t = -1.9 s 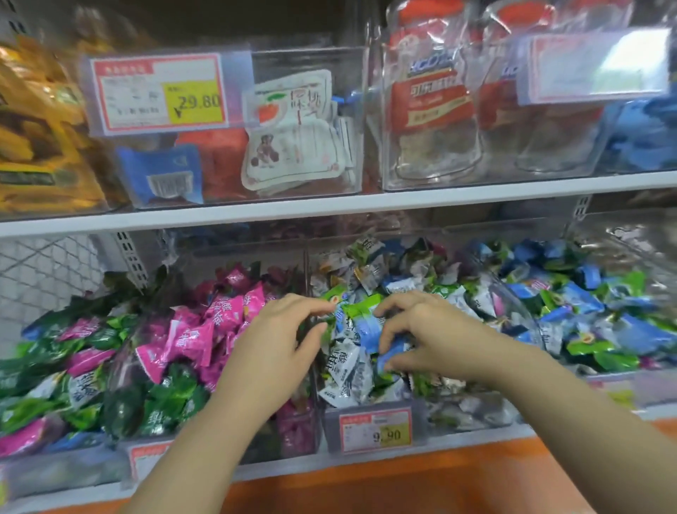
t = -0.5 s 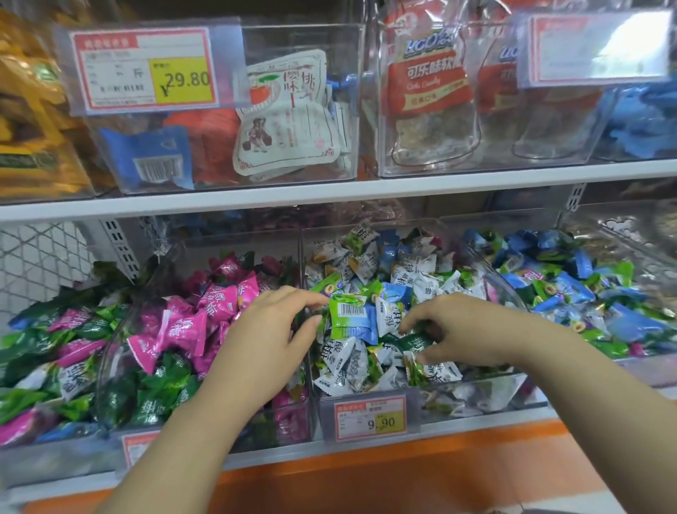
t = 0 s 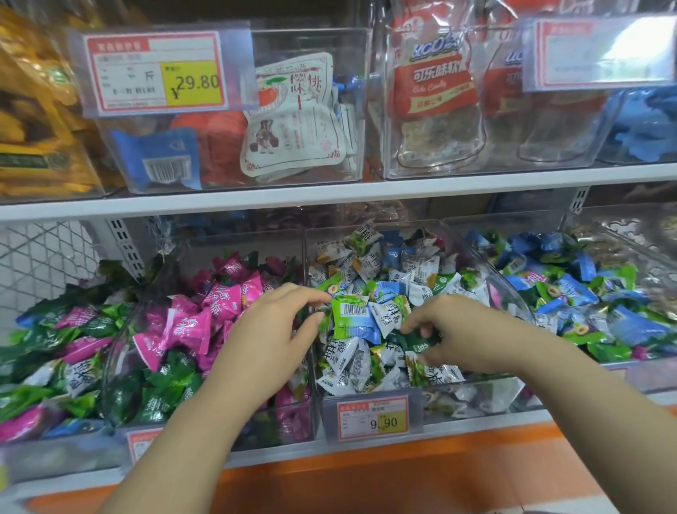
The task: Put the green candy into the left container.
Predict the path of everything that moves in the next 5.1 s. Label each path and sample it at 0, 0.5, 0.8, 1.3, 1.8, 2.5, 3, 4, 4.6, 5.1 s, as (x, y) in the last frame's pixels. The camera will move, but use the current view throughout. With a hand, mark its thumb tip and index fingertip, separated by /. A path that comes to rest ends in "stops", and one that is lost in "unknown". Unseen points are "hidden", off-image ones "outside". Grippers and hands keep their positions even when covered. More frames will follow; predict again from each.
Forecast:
dark green wrapped candy: (409, 340) (431, 280) (426, 283) (399, 284) (391, 284) (396, 287) (342, 263) (313, 270) (314, 280) (240, 304)
dark green wrapped candy: hidden (495, 349) (495, 349) (485, 348) (475, 344) (434, 282) (320, 264) (285, 271) (283, 280) (203, 283)
blue and green wrapped candy: (354, 318) (354, 318) (354, 318) (354, 318) (354, 318) (354, 318) (354, 318) (363, 317) (399, 322) (399, 322)
left hand: (323, 308)/(335, 292) (376, 300)/(387, 262) (436, 294)/(444, 257) (406, 293)/(415, 261) (398, 294)/(405, 259) (418, 295)/(420, 280) (332, 270)/(335, 258) (301, 277)/(302, 268) (302, 285)/(302, 273) (237, 283)/(241, 269)
right hand: (412, 352)/(393, 322) (428, 290)/(437, 266) (444, 282)/(432, 264) (489, 344)/(467, 319) (491, 343)/(470, 335) (438, 285)/(436, 268) (378, 327)/(366, 304) (378, 325)/(384, 302) (385, 271)/(392, 259) (240, 304)/(244, 286)

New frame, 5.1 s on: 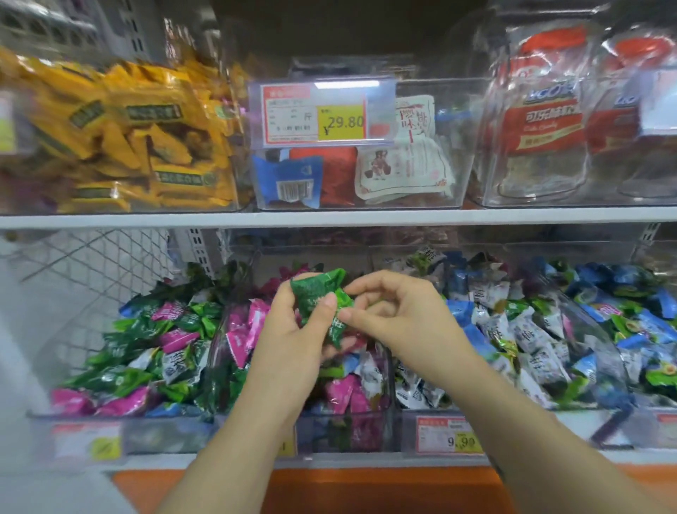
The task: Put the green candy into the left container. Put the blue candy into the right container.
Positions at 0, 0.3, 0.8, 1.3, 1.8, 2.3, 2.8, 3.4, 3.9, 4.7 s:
dark green wrapped candy: (335, 313) (219, 304) hidden hidden hidden hidden hidden hidden hidden hidden
dark green wrapped candy: (315, 291) (198, 293) hidden hidden hidden hidden hidden hidden hidden hidden
blue and green wrapped candy: (477, 340) (477, 340) (477, 340) (477, 340) (477, 340) (477, 340) (469, 356) (518, 317) (586, 311) hidden
blue and green wrapped candy: hidden hidden hidden (410, 320) (410, 320) (410, 320) (410, 320) (410, 320) (414, 318) (620, 269)
blue and green wrapped candy: hidden hidden hidden hidden (467, 321) (480, 296) hidden hidden hidden hidden
left hand: (336, 293)/(335, 281) (219, 289)/(208, 277) (196, 309)/(197, 272) (343, 295)/(352, 277) (386, 310)/(396, 303) (384, 310)/(395, 300) (385, 311)/(395, 301) (410, 303)/(413, 288) (420, 311)/(413, 283) (628, 273)/(628, 242)
right hand: (337, 312)/(340, 297) (328, 306)/(335, 293) (346, 309)/(345, 300) (432, 350)/(421, 329) (482, 324)/(466, 297) (471, 305)/(482, 300) (461, 357)/(484, 350) (510, 306)/(504, 291) (582, 302)/(580, 288) outside

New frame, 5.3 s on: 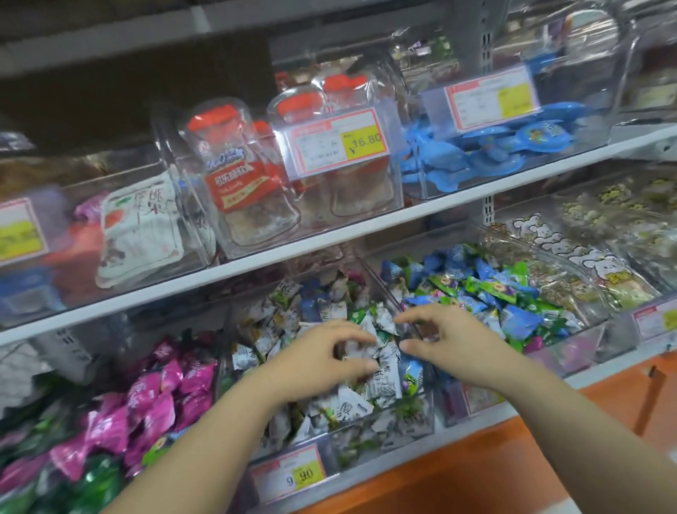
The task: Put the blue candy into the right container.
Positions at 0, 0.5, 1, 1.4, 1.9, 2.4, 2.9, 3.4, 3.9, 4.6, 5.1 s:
blue and green wrapped candy: (411, 374) (414, 371) (444, 286) hidden hidden hidden hidden hidden hidden hidden hidden
blue and green wrapped candy: (332, 369) (332, 369) (332, 373) (331, 371) (334, 332) (439, 281) hidden hidden hidden hidden hidden
blue and green wrapped candy: (311, 300) (311, 300) (311, 300) (311, 300) (311, 300) (311, 300) (310, 300) (412, 293) (449, 289) hidden hidden
left hand: (380, 360)/(384, 336) (332, 384)/(337, 363) (329, 372)/(333, 345) (337, 375)/(340, 358) (345, 325)/(345, 330) (320, 303)/(323, 291) (310, 305)/(308, 299) (390, 293)/(402, 282) (397, 346)/(393, 311) (312, 369)/(300, 375) (340, 347)/(334, 329)
right hand: (395, 341)/(386, 315) (408, 369)/(396, 356) (441, 283)/(441, 271) (424, 309)/(419, 293) (390, 322)/(377, 292) (435, 280)/(441, 258) (433, 301)/(417, 284) (401, 309)/(392, 270) (462, 306)/(445, 258) (401, 333)/(388, 309) (402, 334)/(389, 309)

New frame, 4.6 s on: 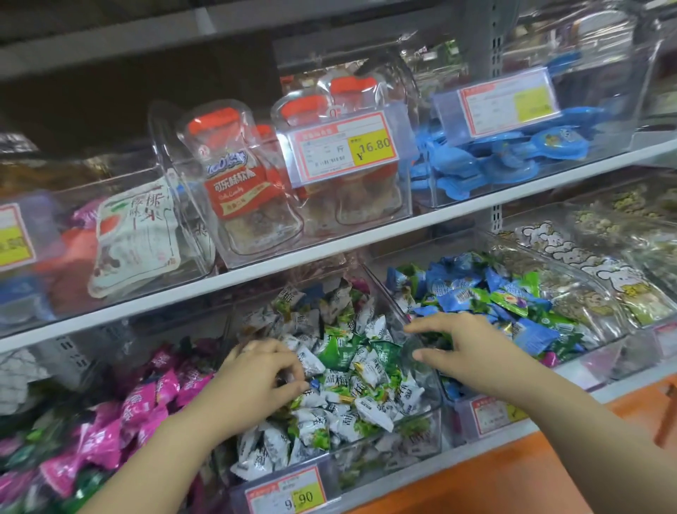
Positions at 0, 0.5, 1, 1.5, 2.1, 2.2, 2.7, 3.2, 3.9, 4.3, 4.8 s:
dark green wrapped candy: (338, 351) (342, 352) (389, 371) (389, 366) (214, 365) (151, 378) outside hidden hidden hidden hidden
left hand: (314, 383)/(301, 389) (343, 359)/(337, 340) (407, 386)/(395, 370) (402, 372)/(398, 355) (220, 378)/(213, 363) (166, 387)/(151, 377) outside (116, 389)/(132, 374) (222, 391)/(233, 376) (224, 384)/(234, 367) (224, 370)/(233, 353)
right hand: (407, 347)/(393, 321) (409, 348)/(395, 321) (410, 349)/(396, 321) (410, 349)/(396, 322) (255, 369)/(243, 348) (203, 393)/(194, 371) (161, 419)/(158, 400) (189, 407)/(177, 393) (346, 393)/(335, 394) (279, 411)/(282, 385) (314, 365)/(311, 358)

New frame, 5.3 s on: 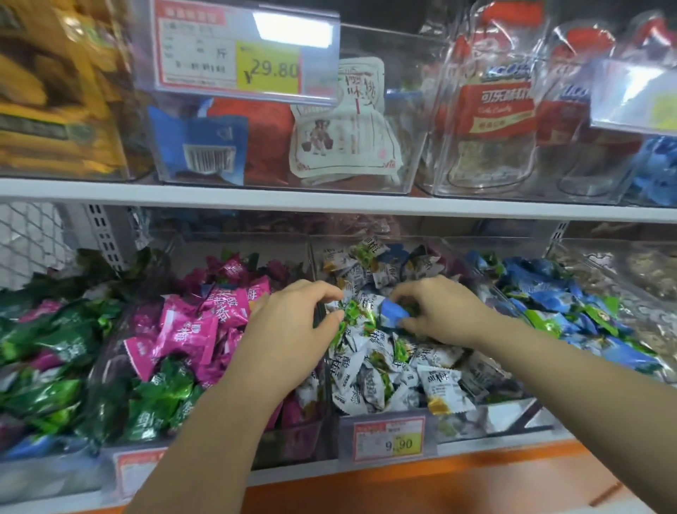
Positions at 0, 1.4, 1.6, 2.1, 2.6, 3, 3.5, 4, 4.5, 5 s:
blue and green wrapped candy: hidden hidden hidden hidden (371, 292) (366, 283) (383, 295) (332, 277) stops
left hand: (342, 303)/(347, 287) (358, 297)/(362, 284) (346, 299)/(357, 282) (339, 299)/(356, 270) (342, 298)/(353, 272) (343, 295)/(352, 272) (391, 292)/(389, 254) (330, 262)/(321, 248) (328, 261)/(321, 242) (332, 261)/(322, 241)
right hand: (392, 315)/(382, 294) (512, 291)/(497, 269) (418, 320)/(402, 293) (375, 324)/(367, 301) (389, 307)/(374, 288) (378, 296)/(358, 276) (401, 294)/(396, 286) (399, 296)/(401, 257) (401, 334)/(386, 325) (401, 261)/(407, 244)

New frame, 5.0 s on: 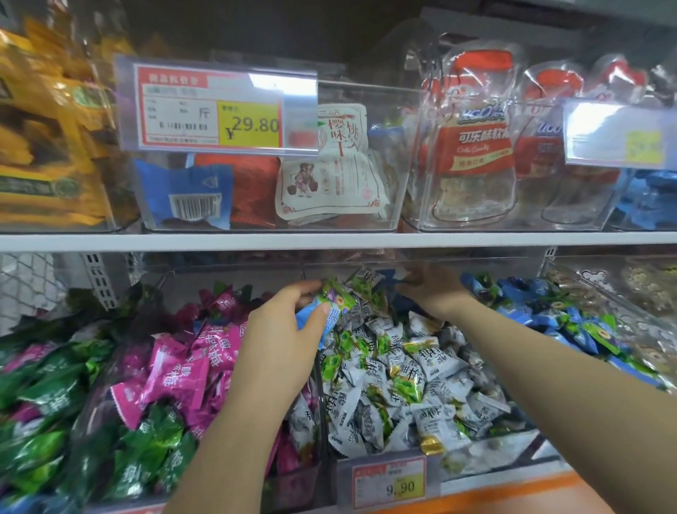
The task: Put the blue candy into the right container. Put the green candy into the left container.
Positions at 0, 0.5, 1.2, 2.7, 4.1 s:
blue and green wrapped candy: (323, 309) (318, 312) (304, 309) (569, 328) hidden
blue and green wrapped candy: (400, 290) (416, 285) (332, 294) (586, 328) hidden
left hand: (324, 295)/(314, 273) (314, 296)/(316, 285) (336, 297)/(323, 285) (593, 334)/(574, 306) (454, 348)/(443, 333)
right hand: (396, 287)/(401, 269) (428, 287)/(430, 288) (394, 281)/(390, 277) (619, 329)/(617, 294) (504, 331)/(490, 303)

